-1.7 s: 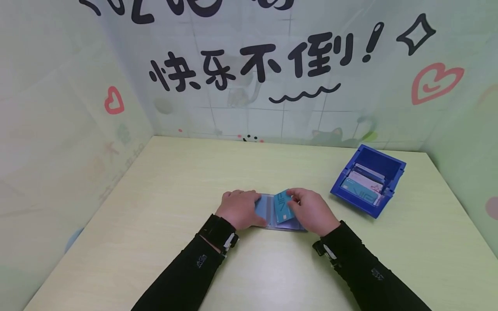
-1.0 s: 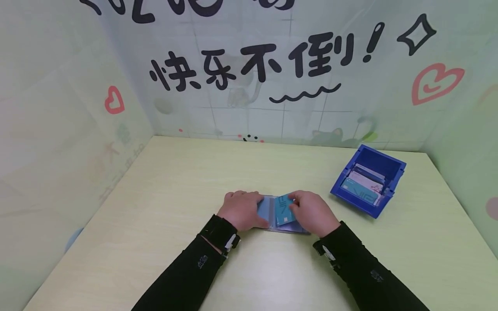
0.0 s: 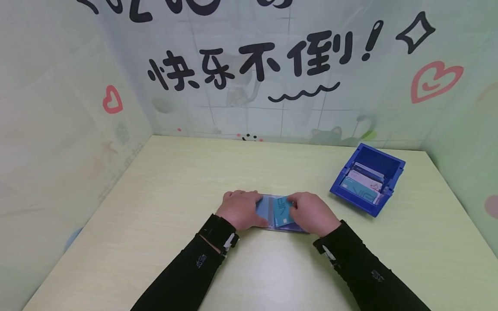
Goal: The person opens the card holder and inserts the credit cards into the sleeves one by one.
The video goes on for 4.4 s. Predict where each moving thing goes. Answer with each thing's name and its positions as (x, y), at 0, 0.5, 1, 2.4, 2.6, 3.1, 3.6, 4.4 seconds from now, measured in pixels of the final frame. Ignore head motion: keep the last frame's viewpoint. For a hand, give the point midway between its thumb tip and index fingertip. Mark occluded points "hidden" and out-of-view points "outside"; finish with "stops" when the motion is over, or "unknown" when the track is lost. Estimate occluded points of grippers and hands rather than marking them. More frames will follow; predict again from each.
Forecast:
teal credit card: (285, 211) (280, 210) (277, 210) (269, 211) stops
right hand: (283, 202) (276, 208) (277, 213) (274, 224) (273, 225) (271, 223) (267, 219) (328, 174)

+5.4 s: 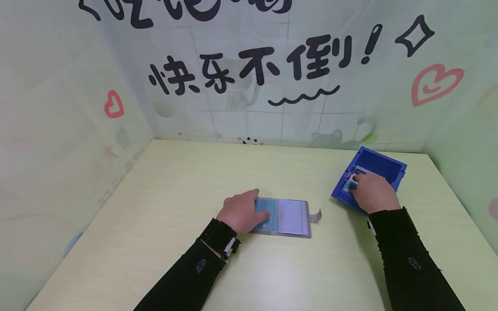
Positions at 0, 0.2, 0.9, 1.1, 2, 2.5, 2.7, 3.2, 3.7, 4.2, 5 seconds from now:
teal credit card: (352, 187) (352, 187) hidden hidden hidden hidden hidden (357, 188) (358, 187) (361, 173) (287, 205)
left hand: (260, 201) (260, 200) (262, 200) (261, 199) (262, 200) (262, 200) (262, 200) (262, 201) (262, 201) (262, 199) (274, 193)
right hand: (345, 185) (346, 186) (348, 186) (348, 187) (348, 182) (348, 179) (349, 179) (345, 185) (349, 177) (355, 165) (292, 190)

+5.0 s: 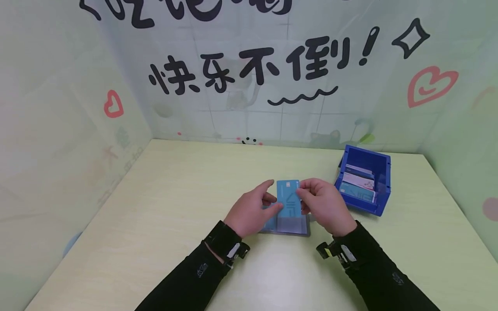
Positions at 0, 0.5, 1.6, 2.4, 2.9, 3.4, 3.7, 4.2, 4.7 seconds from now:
teal credit card: (289, 199) (279, 196) (267, 210) (271, 214) (273, 213) (276, 213) (282, 215) (288, 216) (290, 216)
left hand: (274, 191) (269, 186) (261, 198) (264, 203) (266, 202) (268, 202) (272, 204) (278, 209) (281, 219)
right hand: (292, 189) (292, 186) (291, 218) (291, 218) (292, 217) (292, 218) (293, 218) (294, 218) (295, 212)

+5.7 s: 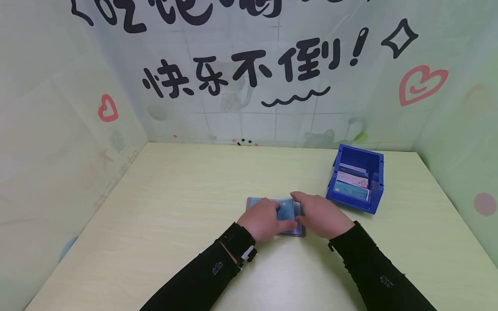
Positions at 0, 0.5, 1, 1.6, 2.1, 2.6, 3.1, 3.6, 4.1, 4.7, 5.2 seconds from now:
teal credit card: (286, 212) (283, 208) (272, 207) hidden hidden hidden hidden hidden hidden hidden hidden
teal credit card: (351, 191) (351, 191) (351, 191) (351, 191) (351, 191) (351, 191) (351, 191) (351, 191) (341, 188) stops
left hand: (283, 217) (280, 209) (270, 204) (256, 197) (254, 204) (253, 207) (254, 209) stops
right hand: (288, 204) (287, 200) (286, 208) (285, 211) (286, 212) (307, 183) (342, 180) stops

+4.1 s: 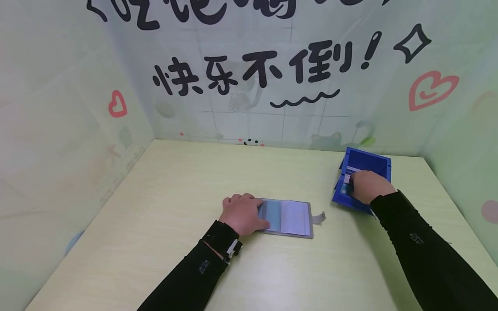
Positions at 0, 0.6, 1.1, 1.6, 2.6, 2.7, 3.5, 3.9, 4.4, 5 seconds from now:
teal credit card: (350, 191) (350, 190) (350, 190) (357, 187) (292, 211) (292, 211) (289, 213) (287, 213) (282, 213) (278, 214)
right hand: (346, 189) (347, 189) (348, 186) (350, 180) (290, 199) (289, 200) (288, 204) (285, 207) (283, 209) (281, 210)

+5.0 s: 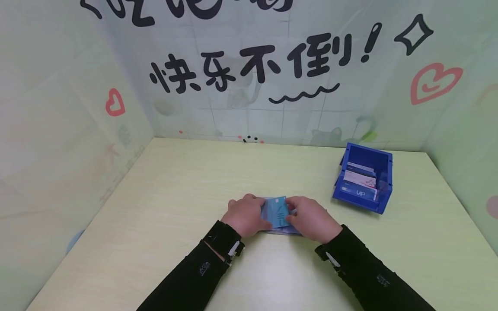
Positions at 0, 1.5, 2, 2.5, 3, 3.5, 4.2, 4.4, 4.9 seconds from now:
left hand: (265, 211) (266, 214) (266, 210) (266, 203) stops
right hand: (281, 207) (274, 215) (285, 200) (328, 172) (346, 171) (345, 176) (347, 186) stops

